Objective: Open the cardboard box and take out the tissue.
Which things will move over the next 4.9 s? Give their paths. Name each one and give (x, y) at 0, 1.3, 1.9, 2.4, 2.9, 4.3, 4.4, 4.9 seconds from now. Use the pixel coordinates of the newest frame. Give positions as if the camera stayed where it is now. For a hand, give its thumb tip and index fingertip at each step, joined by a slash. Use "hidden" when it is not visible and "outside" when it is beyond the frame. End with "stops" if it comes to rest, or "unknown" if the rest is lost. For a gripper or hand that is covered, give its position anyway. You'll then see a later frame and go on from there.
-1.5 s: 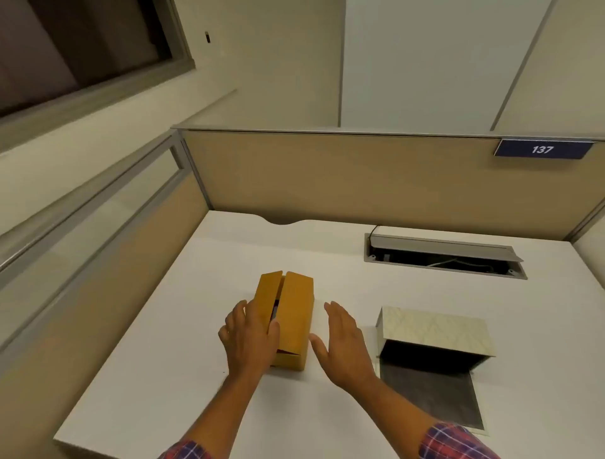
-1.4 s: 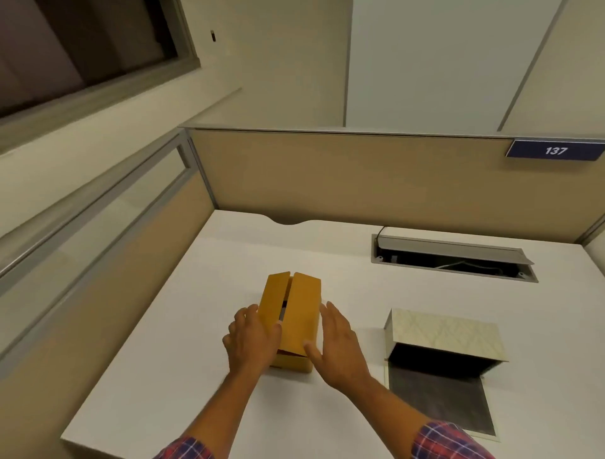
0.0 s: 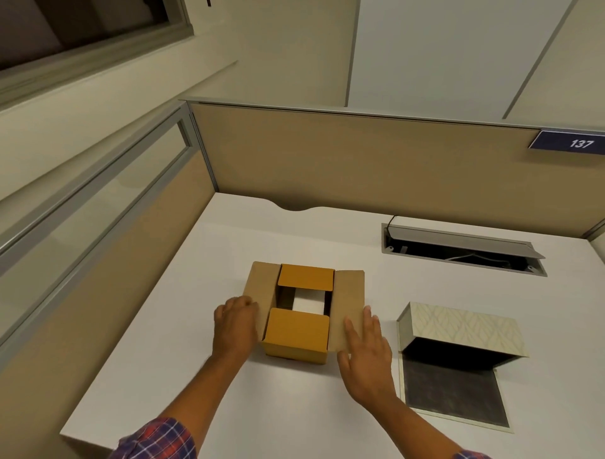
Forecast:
brown cardboard box: (303, 311) (304, 326) (304, 313) (306, 317) (302, 312) stops
left hand: (247, 321)/(254, 313) (282, 361)/(261, 304) (281, 357)/(260, 302) (283, 356)/(260, 302) (302, 302)/(285, 285) (324, 302)/(309, 309) (324, 301)/(308, 307) (319, 300)/(314, 309)
right hand: (340, 347)/(347, 317) (309, 320)/(313, 306) (302, 291)/(315, 258) (301, 285)/(314, 260) (318, 297)/(324, 270) (330, 331)/(344, 304) (331, 331)/(344, 305) (335, 333)/(342, 304)

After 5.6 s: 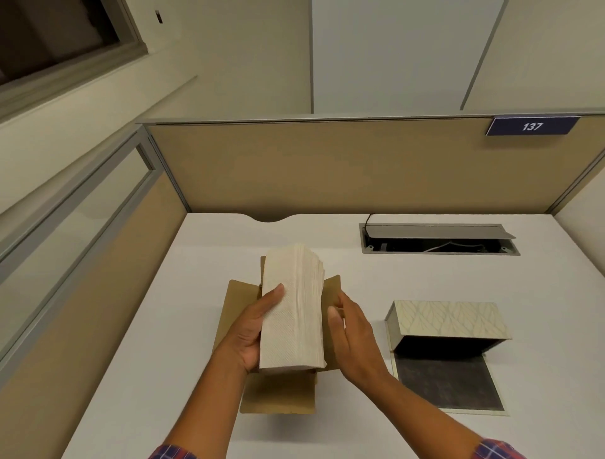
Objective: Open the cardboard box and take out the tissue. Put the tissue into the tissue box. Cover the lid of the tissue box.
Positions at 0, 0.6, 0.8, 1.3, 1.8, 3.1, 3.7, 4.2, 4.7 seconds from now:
white tissue stack: (293, 309) (373, 299) (400, 309) (462, 362) (463, 377) (464, 370) (469, 372) stops
left hand: (292, 294)/(298, 293) (372, 286)/(381, 286) (391, 293)/(389, 288) (418, 352)/(411, 350) (422, 373)/(422, 375) (419, 362)/(411, 362) (404, 327)/(406, 320) (415, 345)/(422, 335) (436, 393)/(407, 374)
right hand: (330, 309)/(330, 295) (397, 338)/(408, 317) (435, 340)/(429, 329) (503, 370)/(494, 371) (497, 372)/(495, 379) (493, 364)/(493, 375) (519, 331)/(506, 328) (517, 350)/(512, 346) (518, 353)/(516, 352)

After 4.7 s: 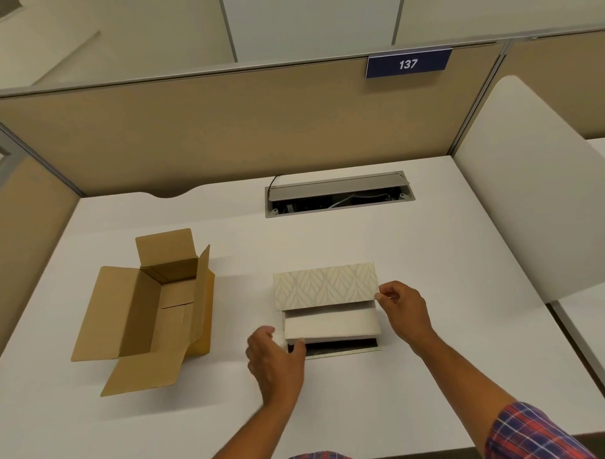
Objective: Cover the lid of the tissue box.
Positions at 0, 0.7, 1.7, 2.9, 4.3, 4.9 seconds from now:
cream patterned tissue box with hinged lid: (326, 288) (328, 288) (332, 287) (328, 289) (329, 302) (331, 321)
left hand: (305, 344)/(279, 331) (367, 323)/(369, 332) (307, 314)/(283, 330) (286, 295)/(281, 293) (292, 320)/(287, 307) (287, 339)/(287, 335)
right hand: (379, 295)/(378, 295) (377, 295)/(380, 295) (378, 295)/(382, 296) (369, 313)/(366, 308) (378, 305)/(376, 304) (382, 331)/(392, 360)

